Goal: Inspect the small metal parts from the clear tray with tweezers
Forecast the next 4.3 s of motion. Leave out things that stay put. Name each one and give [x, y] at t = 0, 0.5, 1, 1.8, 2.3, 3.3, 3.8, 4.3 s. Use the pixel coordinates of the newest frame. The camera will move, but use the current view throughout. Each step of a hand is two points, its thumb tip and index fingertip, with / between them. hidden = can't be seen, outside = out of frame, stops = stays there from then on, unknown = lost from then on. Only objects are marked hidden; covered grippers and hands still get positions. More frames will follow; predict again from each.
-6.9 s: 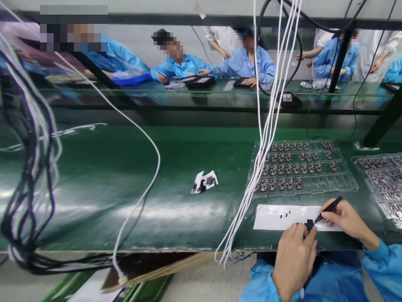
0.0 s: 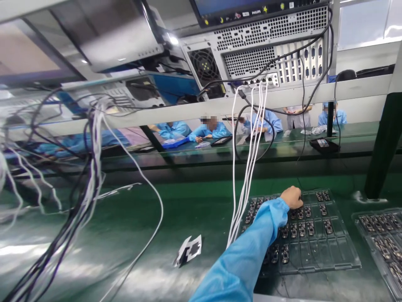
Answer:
small metal part with thin wire: hidden [297, 188] [319, 278] [327, 296] [327, 298] [323, 298] [303, 223] [308, 222]
left hand: [303, 201]/[299, 199] [298, 192]/[298, 194] [324, 289]/[318, 283] outside/[326, 296] outside/[326, 298] outside [313, 230]/[303, 225] [317, 233]/[309, 227]

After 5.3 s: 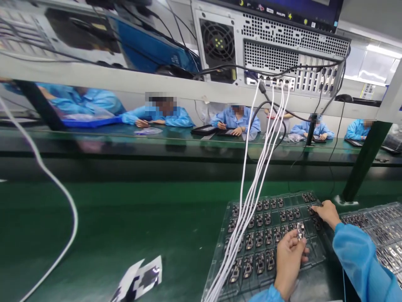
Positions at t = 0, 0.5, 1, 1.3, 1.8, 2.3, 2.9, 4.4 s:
black tweezers: hidden [325, 238] [329, 227] [326, 231] [331, 229] [335, 226] [349, 222] outside
small metal part with thin wire: [300, 230] [298, 216] [296, 206] [295, 201] hidden hidden [307, 203] [307, 203]
right hand: [315, 203]/[320, 210] [322, 246]/[320, 237] [328, 231]/[327, 229] [327, 230]/[326, 234] [330, 228]/[329, 230] [335, 226]/[331, 227] [342, 218]/[339, 228] outside

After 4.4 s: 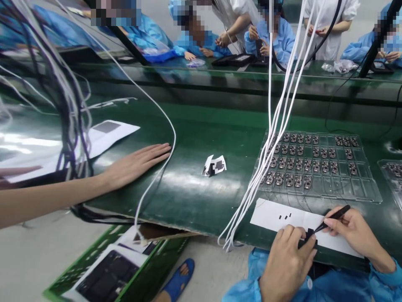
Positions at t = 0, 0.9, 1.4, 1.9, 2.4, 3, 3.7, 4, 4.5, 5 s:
black tweezers: [332, 219] [344, 227] [343, 231] [345, 229] [342, 230] [348, 228] [327, 213] [321, 222] [322, 218] [320, 204]
left hand: [312, 250]/[317, 239] [311, 247]/[320, 236] [312, 248]/[321, 237] [313, 247]/[321, 239] [316, 252]/[323, 242] [313, 248]/[317, 241] [293, 220]/[300, 217] [292, 219]/[299, 217] [293, 220]/[299, 216] [297, 224]/[303, 215]
right hand: [324, 219]/[325, 223] [336, 223]/[337, 226] [335, 226]/[336, 229] [337, 226]/[337, 227] [332, 228]/[332, 229] [344, 228]/[342, 227] [316, 212]/[315, 212] [312, 223]/[308, 218] [312, 218]/[310, 212] [311, 201]/[315, 202]

